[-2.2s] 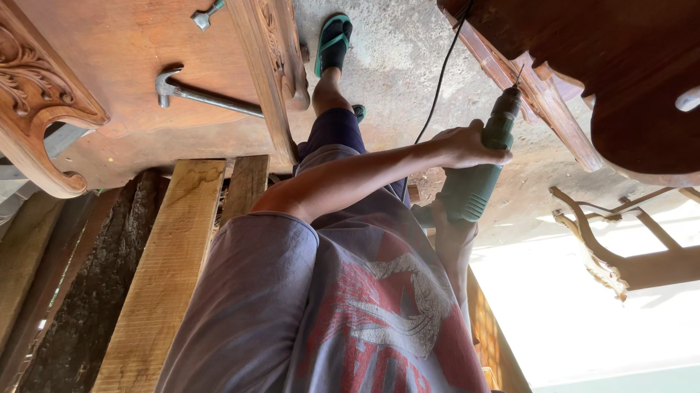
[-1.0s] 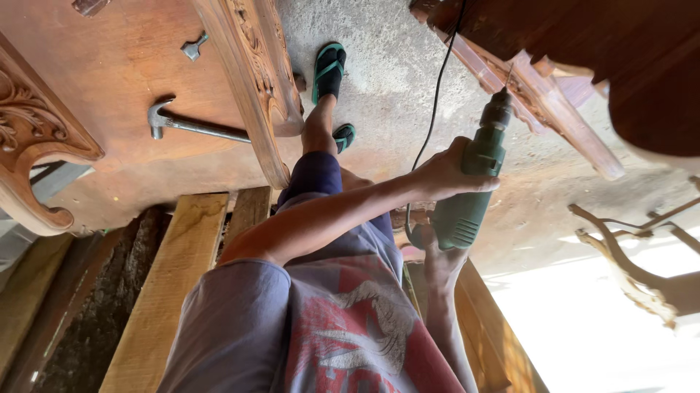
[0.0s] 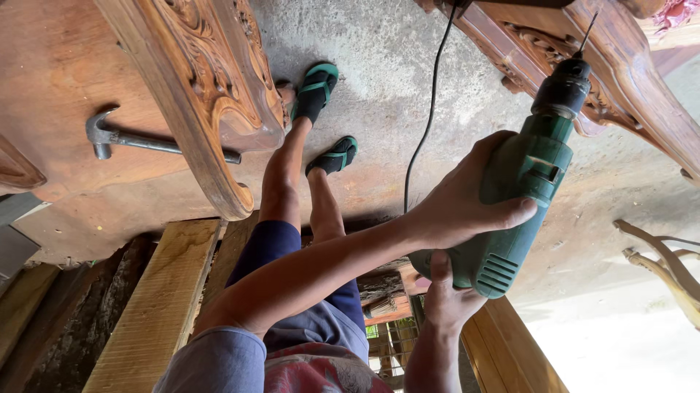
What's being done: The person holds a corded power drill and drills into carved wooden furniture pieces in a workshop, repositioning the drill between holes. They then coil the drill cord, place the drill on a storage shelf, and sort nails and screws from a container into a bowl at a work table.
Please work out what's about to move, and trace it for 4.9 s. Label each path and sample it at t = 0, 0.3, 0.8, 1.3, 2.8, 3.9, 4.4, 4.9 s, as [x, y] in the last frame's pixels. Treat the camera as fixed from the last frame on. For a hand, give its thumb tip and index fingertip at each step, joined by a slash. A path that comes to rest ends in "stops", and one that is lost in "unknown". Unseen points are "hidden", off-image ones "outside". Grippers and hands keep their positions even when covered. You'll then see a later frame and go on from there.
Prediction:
green corded power drill: [520, 191] [523, 187] [523, 187] [528, 185] [505, 192] [505, 182] stops
left hand: [533, 215]/[512, 131] [542, 211]/[516, 130] [530, 210]/[517, 129] [540, 205]/[516, 134] [510, 213]/[498, 142] [513, 199]/[503, 131] [507, 201]/[499, 132] [506, 198]/[500, 129]
right hand: [442, 257]/[488, 234] [436, 260]/[486, 239] [432, 256]/[484, 235] [442, 261]/[492, 238] [432, 260]/[502, 237] [434, 253]/[511, 226] stops

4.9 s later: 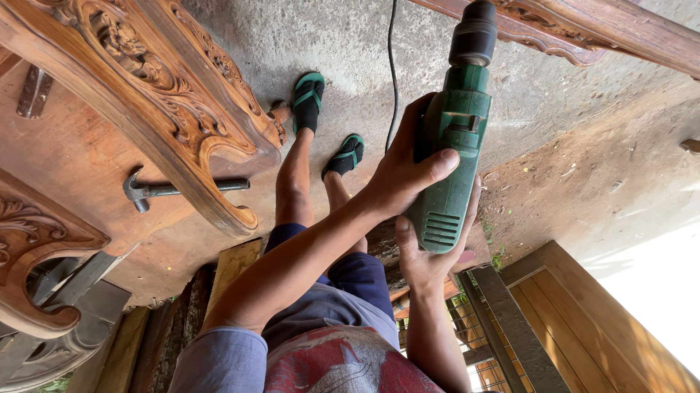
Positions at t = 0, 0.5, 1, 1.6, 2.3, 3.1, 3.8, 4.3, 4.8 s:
green corded power drill: [454, 140] [452, 139] [445, 136] [436, 136] [432, 150] [434, 138] [442, 130] stops
left hand: [452, 159]/[440, 94] [450, 157]/[442, 92] [441, 155]/[436, 90] [428, 153]/[432, 88] [440, 162]/[428, 112] [444, 141]/[436, 106] [452, 132]/[445, 95] stops
right hand: [401, 224]/[478, 182] [399, 222]/[476, 182] [389, 215]/[470, 182] [377, 206]/[456, 182] [382, 229]/[459, 186] [388, 205]/[458, 171] [392, 201]/[467, 167] [392, 200]/[463, 171] [386, 196]/[466, 172]

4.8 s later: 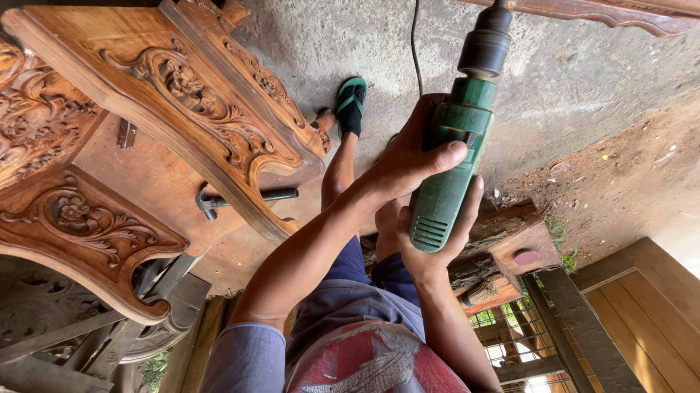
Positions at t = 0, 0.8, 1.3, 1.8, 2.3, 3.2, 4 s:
green corded power drill: [458, 144] [476, 146] [479, 144] [484, 138] [488, 132] [490, 130] [491, 124]
left hand: [461, 151]/[457, 107] [491, 144]/[470, 111] [498, 143]/[473, 108] [496, 140]/[475, 104] [502, 133]/[484, 98] [501, 132]/[483, 99] [503, 113]/[489, 86]
right hand: [403, 210]/[482, 185] [422, 230]/[505, 190] [422, 235]/[505, 186] [430, 227]/[509, 185] [432, 221]/[513, 178] [436, 213]/[512, 172] [439, 213]/[517, 164]

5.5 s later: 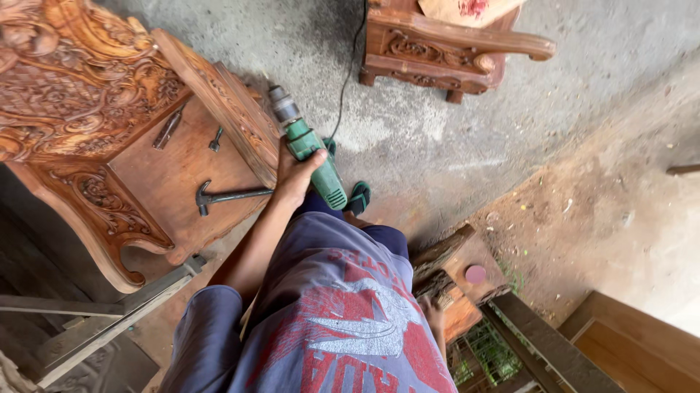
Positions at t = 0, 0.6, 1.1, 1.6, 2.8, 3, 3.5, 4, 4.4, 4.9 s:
green corded power drill: [311, 156] [293, 151] [285, 117] [254, 72] [236, 27] [232, 15] [279, 13] [293, 35] [320, 43] [345, 37]
left hand: [324, 153]/[306, 134] [309, 154]/[291, 136] [296, 113]/[284, 111] [259, 62]/[251, 66] [242, 18]/[230, 9] [239, 8]/outside [293, 17]/outside [305, 34]/[284, 9] [332, 37]/[311, 13] [361, 30]/[338, 6]
right hand: [416, 285]/[429, 284] [421, 250]/[431, 248] [478, 70]/[503, 58] outside [405, 68]/[436, 65] [395, 178]/[398, 201] [453, 131]/[453, 141] [490, 145]/[487, 155] [497, 112]/[497, 120] [504, 143]/[499, 152]

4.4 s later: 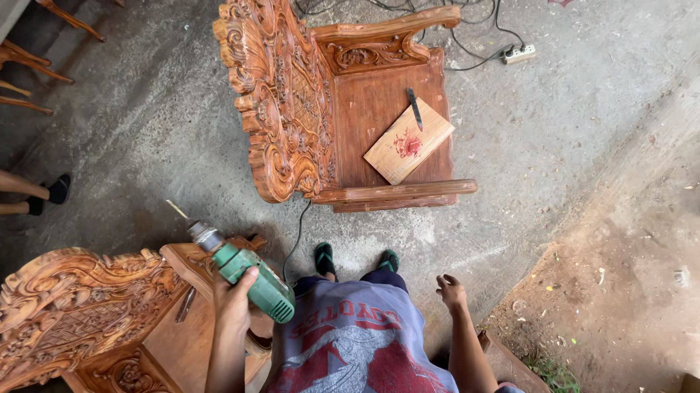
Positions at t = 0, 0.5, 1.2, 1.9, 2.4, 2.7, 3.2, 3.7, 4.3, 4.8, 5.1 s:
green corded power drill: [247, 275] [267, 263] [202, 227] [76, 75] outside outside outside outside outside outside outside
left hand: [254, 270]/[239, 254] [276, 256]/[259, 241] [205, 221]/[190, 202] [69, 73]/[72, 53] outside outside outside outside outside outside outside
right hand: [430, 262]/[440, 261] [449, 286]/[454, 287] [318, 236]/[329, 221] [273, 219]/[302, 215] [212, 80]/[237, 50] [191, 37]/[196, 9] outside outside outside outside outside

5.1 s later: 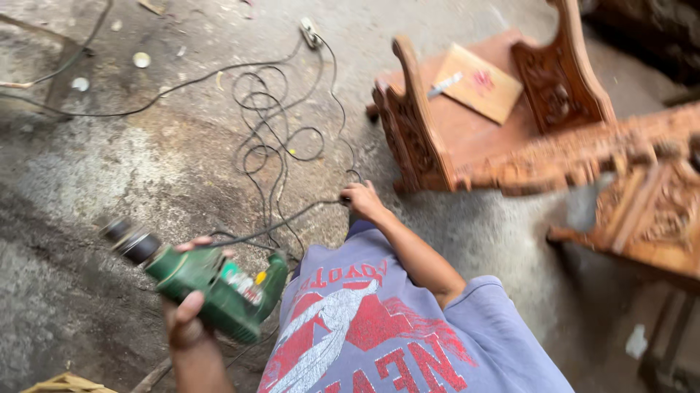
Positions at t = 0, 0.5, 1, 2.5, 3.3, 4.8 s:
green corded power drill: [208, 286] [87, 247] outside outside outside outside
left hand: [199, 295]/[187, 246] [2, 263]/[2, 232] outside outside outside outside
right hand: [341, 198]/[333, 195] [350, 89]/[355, 76] [199, 63]/[186, 36] outside outside outside

